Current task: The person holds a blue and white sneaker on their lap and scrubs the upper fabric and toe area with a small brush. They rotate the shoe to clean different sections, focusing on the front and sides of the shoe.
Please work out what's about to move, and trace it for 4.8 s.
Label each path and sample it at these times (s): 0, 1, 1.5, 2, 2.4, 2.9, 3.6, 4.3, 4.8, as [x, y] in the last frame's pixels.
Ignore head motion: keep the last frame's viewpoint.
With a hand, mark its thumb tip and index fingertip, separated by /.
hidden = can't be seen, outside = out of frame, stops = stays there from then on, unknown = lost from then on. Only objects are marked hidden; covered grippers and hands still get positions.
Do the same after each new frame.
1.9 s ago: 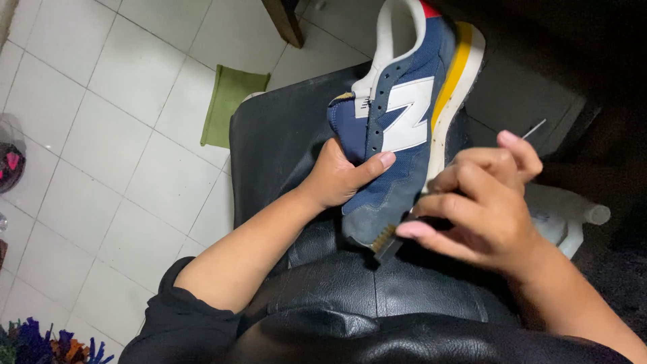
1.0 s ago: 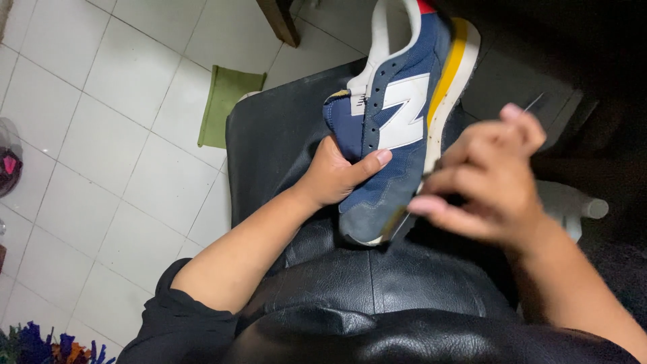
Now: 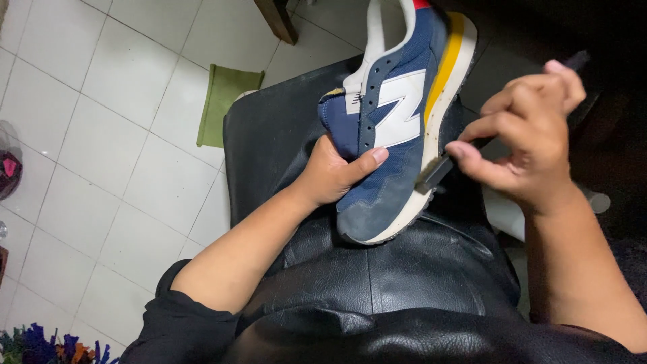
small black brush: [475, 146] [456, 171] [417, 199] [423, 186] [414, 199] [432, 172] [423, 197] [481, 133] [484, 141]
right hand: [449, 145]/[469, 140] [435, 182]/[457, 165] [397, 212]/[419, 190] [405, 195]/[425, 175] [389, 208]/[413, 189] [405, 182]/[432, 167] [408, 199]/[431, 179] [452, 137]/[474, 129] [454, 147]/[478, 140]

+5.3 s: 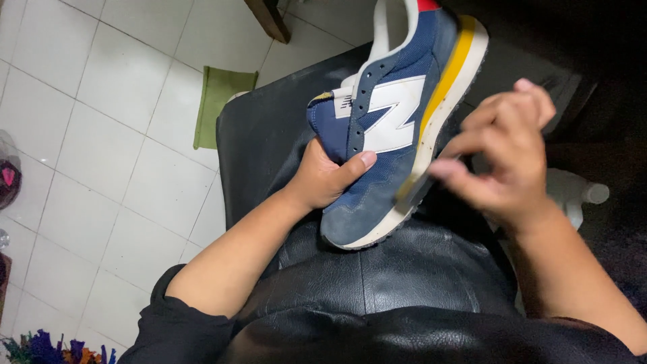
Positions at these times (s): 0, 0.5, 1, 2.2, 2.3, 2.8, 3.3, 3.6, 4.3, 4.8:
small black brush: [453, 157] [437, 175] [416, 190] [430, 165] [426, 163] [451, 140] [461, 135] [415, 193] [474, 127] [454, 153]
right hand: [429, 167]/[447, 155] [413, 185]/[433, 166] [397, 196]/[418, 179] [408, 169]/[435, 155] [404, 173]/[429, 156] [426, 140]/[453, 133] [433, 140]/[458, 129] [401, 196]/[423, 177] [454, 126]/[475, 124] [437, 159]/[457, 146]

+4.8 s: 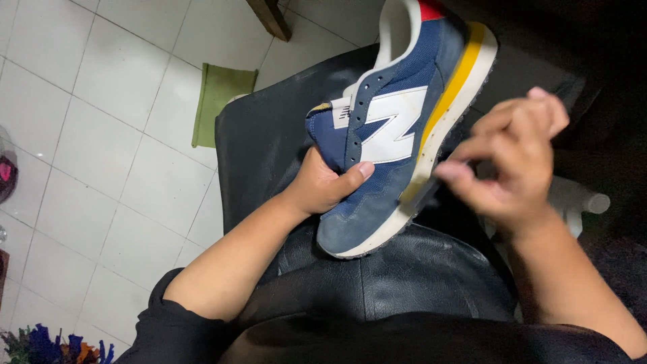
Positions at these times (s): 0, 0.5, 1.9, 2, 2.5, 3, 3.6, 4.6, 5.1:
small black brush: [455, 164] [425, 197] [409, 205] [446, 160] [466, 153] [477, 141] [432, 179] [471, 133] [483, 127]
right hand: [437, 170]/[458, 156] [406, 207]/[429, 189] [389, 214]/[416, 194] [419, 167]/[447, 157] [428, 155]/[461, 148] [441, 138]/[473, 138] [406, 182]/[436, 173] [442, 135]/[463, 130] [458, 135]/[484, 127]

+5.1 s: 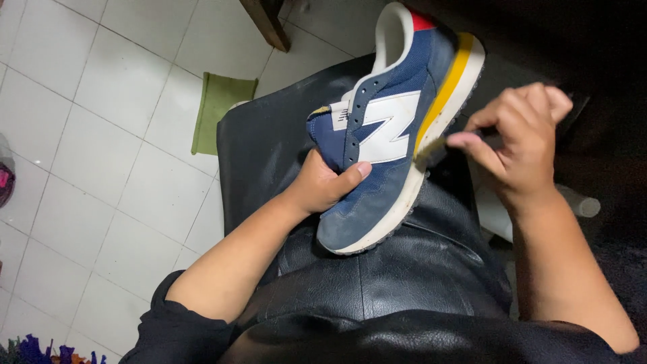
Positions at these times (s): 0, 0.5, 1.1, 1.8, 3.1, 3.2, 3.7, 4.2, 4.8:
small black brush: [473, 131] [454, 152] [439, 158] [432, 166] [409, 185] [419, 172] [446, 148] [468, 141] [427, 185]
left hand: [367, 165]/[373, 133] [367, 164]/[372, 132] [378, 158]/[377, 122] [378, 157]/[375, 122] [379, 158]/[378, 125] stops
right hand: [450, 139]/[474, 132] [436, 162]/[450, 149] [419, 167]/[434, 152] [415, 176]/[432, 160] [392, 197]/[412, 178] [399, 182]/[417, 165] [422, 155]/[439, 146] [438, 141]/[458, 138] [408, 196]/[424, 175]

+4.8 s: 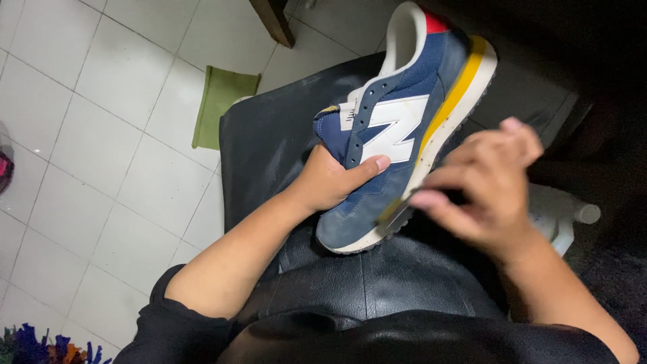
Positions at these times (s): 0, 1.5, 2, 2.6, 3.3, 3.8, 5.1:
small black brush: [430, 189] [466, 141] [475, 134] [430, 181] [472, 137] [453, 155] [448, 164]
left hand: [384, 159]/[384, 122] [381, 159]/[377, 119] [382, 160]/[378, 120] [384, 159]/[382, 123] [384, 161]/[382, 120] [385, 160]/[383, 119] [382, 178]/[391, 136]
right hand: [410, 199]/[427, 180] [446, 145]/[462, 136] [452, 138]/[468, 132] [411, 183]/[429, 170] [449, 135]/[466, 136] [432, 159]/[447, 153] [390, 241]/[458, 121]

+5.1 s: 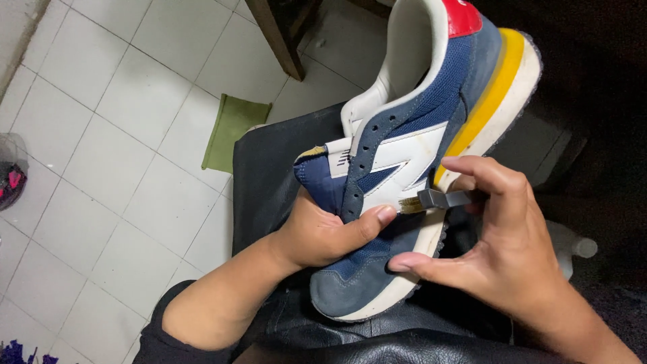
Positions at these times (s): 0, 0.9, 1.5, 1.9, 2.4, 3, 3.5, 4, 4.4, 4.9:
blue and white sneaker: [406, 162] [380, 156] [367, 156] [370, 164] [382, 170] [353, 158] [362, 166] [356, 162] [335, 169] [355, 216]
small black brush: [450, 199] [479, 143] [450, 170] [423, 187] [478, 190] [482, 211] [462, 222] [478, 218] [429, 211] [503, 137]
left hand: [391, 209]/[400, 172] [379, 192]/[384, 162] [385, 173]/[373, 129] [385, 177]/[368, 174] [389, 276]/[352, 216] [388, 222]/[351, 211] [397, 220]/[366, 204] [394, 222]/[363, 211] [359, 198]/[322, 206] [351, 329]/[367, 242]
right hand: [397, 267]/[459, 162] [425, 211]/[491, 119] [411, 234]/[448, 148] [394, 255]/[420, 168] [478, 187]/[465, 188] [454, 217]/[465, 211] [429, 234]/[446, 233] [451, 227]/[471, 227] [399, 285]/[416, 189] [460, 203]/[456, 152]

